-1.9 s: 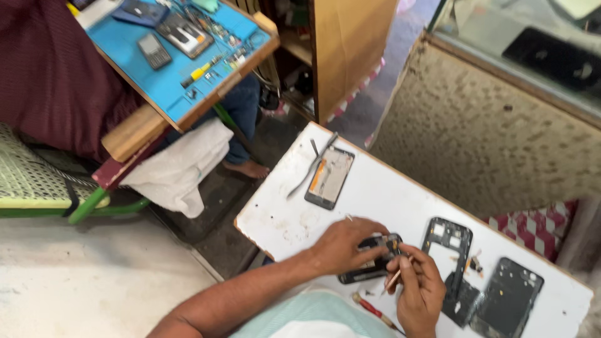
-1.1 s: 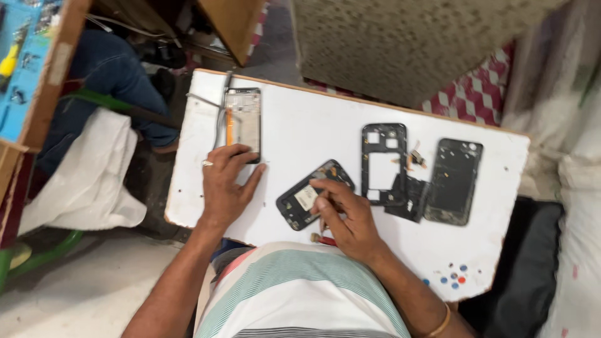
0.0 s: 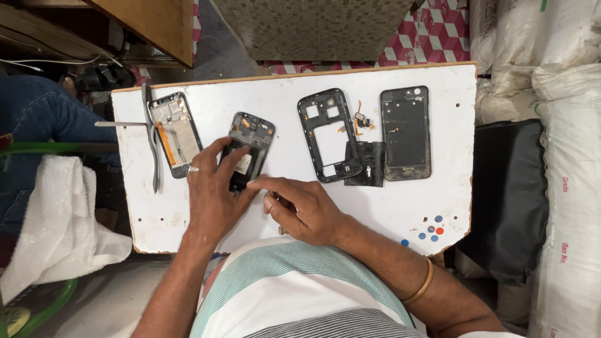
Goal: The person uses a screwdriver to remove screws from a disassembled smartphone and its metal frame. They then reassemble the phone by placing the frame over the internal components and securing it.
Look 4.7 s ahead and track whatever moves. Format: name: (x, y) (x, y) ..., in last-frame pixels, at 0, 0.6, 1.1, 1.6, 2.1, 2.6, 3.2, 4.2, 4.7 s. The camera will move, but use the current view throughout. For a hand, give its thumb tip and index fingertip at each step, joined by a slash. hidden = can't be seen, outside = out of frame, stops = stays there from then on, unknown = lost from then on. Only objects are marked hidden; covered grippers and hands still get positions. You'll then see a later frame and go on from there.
black phone body with white label: (247, 153) (227, 151) (227, 151) (238, 155) (239, 153) (239, 153) (239, 153) (244, 151) (244, 148)
black phone mid-frame with cutouts: (330, 135) (330, 135) (330, 135) (330, 135) (330, 135) (330, 135) (330, 135) (330, 135) (287, 144)
copper-colored precision screwdriver: (279, 214) (290, 194) (293, 184) (295, 174) (297, 165) hidden hidden hidden hidden
left hand: (264, 182)/(247, 152) (291, 178)/(294, 152) (186, 169)/(180, 158) (239, 186)/(219, 156) (204, 166)/(202, 160) (275, 148)/(278, 138) (327, 122)/(328, 110) (269, 193)/(234, 147) (266, 185)/(236, 153)
right hand: (268, 201)/(251, 184) (292, 186)/(279, 171) (285, 177)/(284, 140) (281, 177)/(272, 146) (279, 172)/(277, 143) (263, 217)/(253, 203) (266, 223)/(255, 202) (274, 202)/(272, 160) (285, 179)/(273, 154)

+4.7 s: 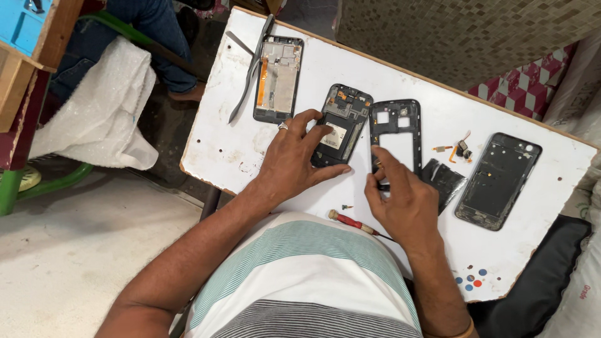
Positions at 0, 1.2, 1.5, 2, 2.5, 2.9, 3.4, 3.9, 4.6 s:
black phone body with white label: (340, 128) (325, 129) stops
black phone mid-frame with cutouts: (395, 143) (427, 140) (427, 140) (424, 146) (394, 139) (365, 120) (346, 147) (347, 168) (350, 167)
copper-colored precision screwdriver: hidden (347, 216) (343, 218) (359, 222) (450, 172) (421, 173) (425, 170) (426, 170) (418, 175)
left hand: (346, 172)/(328, 129) (396, 145)/(396, 135) (490, 181)/(493, 173) (387, 184)/(391, 164) (360, 185)/(361, 177) (299, 130)/(311, 132) (298, 150)/(309, 141) (316, 196)/(318, 198) (321, 198)/(319, 204)
right hand: (372, 174)/(378, 146) (337, 230)/(325, 206) (334, 227)/(336, 221) (349, 238)/(334, 215) (426, 165)/(440, 147) (397, 165)/(415, 146) (400, 162)/(412, 144) (399, 161)/(401, 149) (389, 168)/(399, 142)

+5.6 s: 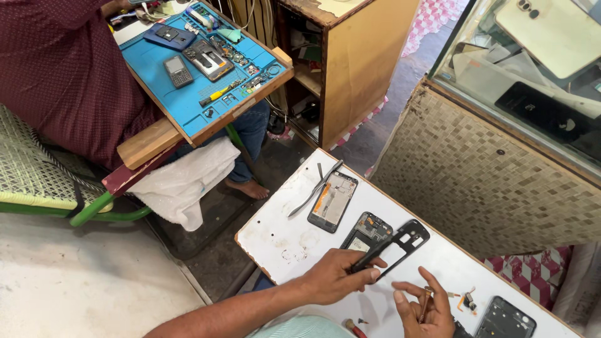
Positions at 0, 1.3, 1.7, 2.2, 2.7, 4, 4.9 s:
black phone mid-frame with cutouts: (387, 253) (397, 279) (392, 282) (384, 280) (379, 251) (411, 242) (423, 245)
copper-colored precision screwdriver: (424, 306) hidden hidden (392, 294) (407, 293) (434, 289) (443, 295)
left hand: (375, 274)/(380, 267) (380, 234)/(388, 223) (377, 232)/(387, 231) (378, 236)/(385, 232) (359, 210)/(366, 211) (384, 253)/(384, 267) (388, 266)/(390, 254)
right hand: (398, 295)/(421, 273) (413, 300)/(395, 314) (400, 299)/(392, 320) (392, 297)/(380, 309) (393, 291)/(390, 286) (416, 281)/(417, 283) (424, 279)/(423, 281)

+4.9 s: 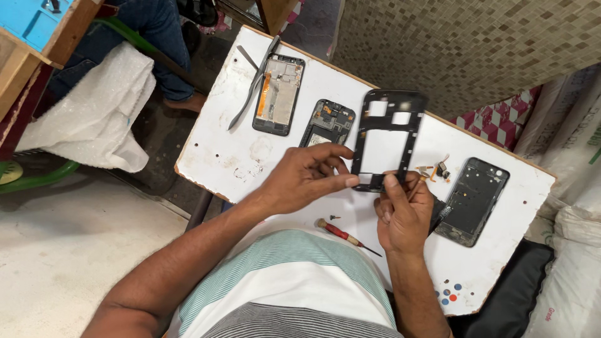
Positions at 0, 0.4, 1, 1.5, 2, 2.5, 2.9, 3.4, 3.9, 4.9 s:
black phone mid-frame with cutouts: (388, 141) (369, 139) (328, 143) (326, 145) (362, 131) (354, 131) (348, 132) (352, 132) (351, 133) (334, 112)
copper-colored precision screwdriver: (414, 190) (404, 197) (372, 225) (369, 222) (402, 193) (396, 209) (404, 198) (394, 202) (391, 204) (423, 190)
left hand: (349, 177)/(351, 161) (348, 170)/(353, 142) (304, 121)/(369, 140) (321, 148)/(356, 139) (350, 162)/(354, 153) (347, 159)/(352, 146) (342, 160)/(344, 150) (346, 165)/(347, 151) (346, 165)/(348, 152) (331, 146)/(332, 130)
right hand: (393, 178)/(392, 180) (368, 190)/(378, 181) (341, 207)/(354, 207) (338, 209)/(353, 198) (378, 190)/(376, 176) (402, 183)/(383, 175) (415, 194)/(393, 189) (397, 195)/(383, 187) (391, 196)/(381, 187) (423, 187)/(413, 177)

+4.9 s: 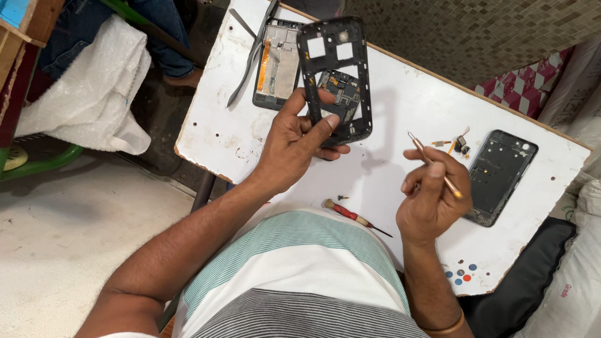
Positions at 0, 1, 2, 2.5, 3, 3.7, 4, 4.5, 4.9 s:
black phone body with white label: (335, 106) (335, 106) (333, 118) (330, 127) (326, 126) (338, 149) (286, 121) (283, 140) (277, 139)
black phone mid-frame with cutouts: (334, 82) (382, 108) (432, 100) (429, 101) (362, 122) (350, 149) (286, 121) (285, 140) (280, 139)
copper-colored precision screwdriver: (435, 166) (404, 160) (438, 159) (437, 159) (410, 173) (360, 188) (406, 159) (379, 146) (372, 139)
left hand: (331, 121)/(332, 103) (342, 125)/(357, 114) (336, 147)/(315, 68) (333, 146)/(321, 111) (328, 145)/(339, 91) (347, 130)/(361, 96) (272, 96)/(305, 77) (271, 114)/(305, 92) (263, 107)/(307, 94)
right hand: (434, 164)/(424, 153) (404, 160)/(396, 162) (428, 158)/(426, 163) (425, 159)/(423, 161) (374, 172)/(387, 169) (324, 210)/(345, 198) (379, 163)/(384, 156) (360, 155)/(365, 142) (359, 147)/(362, 142)

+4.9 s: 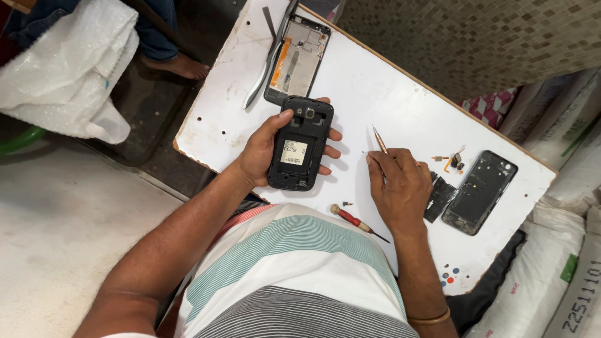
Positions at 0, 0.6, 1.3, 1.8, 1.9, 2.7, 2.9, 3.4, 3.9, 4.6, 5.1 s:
black phone body with white label: (300, 144) (298, 144) (300, 143) (300, 141) (299, 141) (300, 148) (304, 170) (328, 178) (330, 183) (341, 184) (345, 193)
black phone mid-frame with cutouts: (300, 144) (299, 144) (300, 143) (299, 141) (299, 141) (300, 148) (304, 170) (328, 178) (329, 183) (340, 184) (344, 193)
copper-colored precision screwdriver: (384, 152) (382, 145) (383, 147) (505, 188) (504, 192) (350, 155) (355, 171) (468, 178) (510, 205) (390, 180) (379, 169)
flat black phone battery: (439, 198) (439, 198) (439, 198) (439, 198) (439, 198) (439, 198) (443, 205) (452, 219) (463, 235) stops
left hand: (290, 111)/(329, 102) (289, 111)/(328, 103) (289, 109)/(329, 102) (288, 106)/(329, 100) (288, 107)/(328, 100) (281, 110)/(326, 112) (286, 125)/(332, 123) (335, 145)/(358, 138) (337, 151)/(350, 160) (342, 144)/(346, 155) (354, 161)/(361, 164)
right hand: (370, 159)/(374, 154) (366, 156)/(370, 152) (366, 160)/(370, 155) (480, 183)/(482, 182) (482, 189)/(484, 186) (348, 174)/(348, 169) (349, 187)/(353, 185) (444, 177)/(452, 176) (488, 197)/(495, 194) (373, 192)/(372, 177) (375, 180)/(365, 173)

